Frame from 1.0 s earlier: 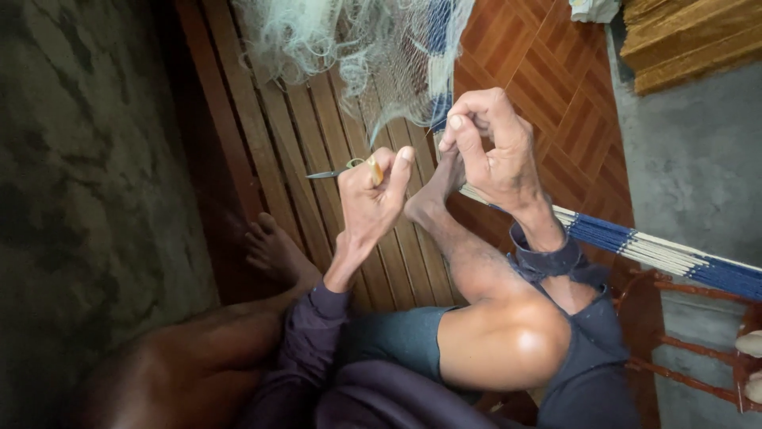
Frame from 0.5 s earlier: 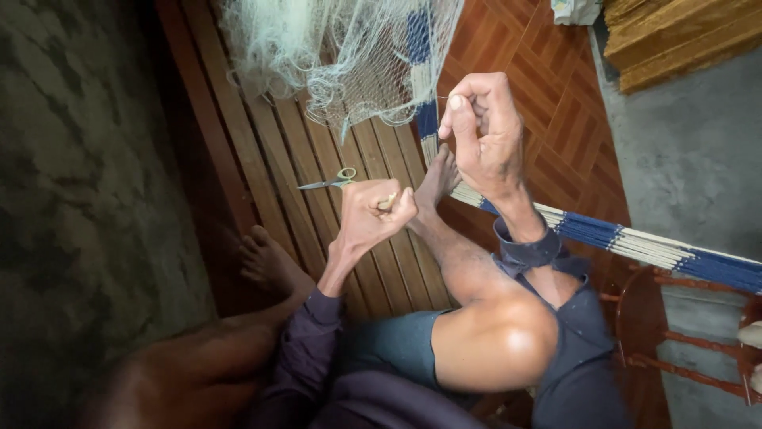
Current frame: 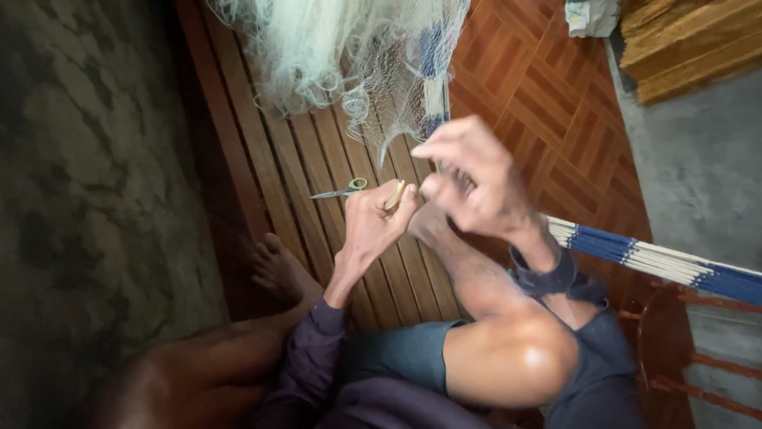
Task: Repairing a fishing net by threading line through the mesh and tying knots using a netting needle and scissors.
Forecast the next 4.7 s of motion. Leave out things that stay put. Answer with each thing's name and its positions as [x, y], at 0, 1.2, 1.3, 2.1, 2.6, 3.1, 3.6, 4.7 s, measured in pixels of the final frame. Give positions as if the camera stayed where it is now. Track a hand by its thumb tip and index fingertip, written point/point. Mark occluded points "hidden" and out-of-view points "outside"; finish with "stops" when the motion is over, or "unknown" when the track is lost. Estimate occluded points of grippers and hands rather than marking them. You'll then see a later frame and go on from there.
yellow netting needle: [396, 194] [392, 234] [392, 239] [377, 244] [451, 149] [484, 98] [465, 110] [462, 124]
white fishing net: [357, 57] [338, 46] [338, 46] [338, 46] [352, 52] [353, 50] [354, 56] [356, 71]
left hand: [410, 188]/[393, 212] [304, 149]/[320, 148] [334, 147]/[345, 145] [325, 97]/[362, 95] [371, 133]/[384, 106] [371, 135]/[366, 137] [341, 131]/[358, 145] [369, 129]/[374, 125]
right hand: [429, 168]/[426, 143] [404, 230]/[411, 207] [409, 235]/[403, 203] [403, 250]/[379, 248] [457, 178]/[442, 173] [473, 118]/[447, 116] [441, 130]/[436, 121] [449, 136]/[444, 131]

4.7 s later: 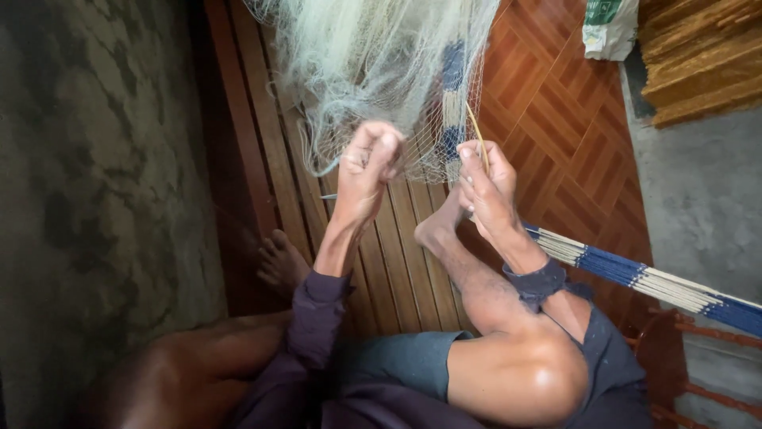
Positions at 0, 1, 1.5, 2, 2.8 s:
yellow netting needle: [480, 141] [616, 148] [422, 244] [397, 255] [370, 170]
white fishing net: [381, 81] [366, 82] [359, 79] [353, 83] [349, 90]
left hand: [389, 139]/[395, 135] [363, 136]/[379, 147] [367, 134]/[376, 152] [405, 152]/[370, 157] [349, 157]/[371, 161]
right hand: [466, 152]/[461, 147] [596, 167]/[574, 166] [438, 248]/[431, 245] [406, 259]/[393, 257] [389, 195]/[390, 185]

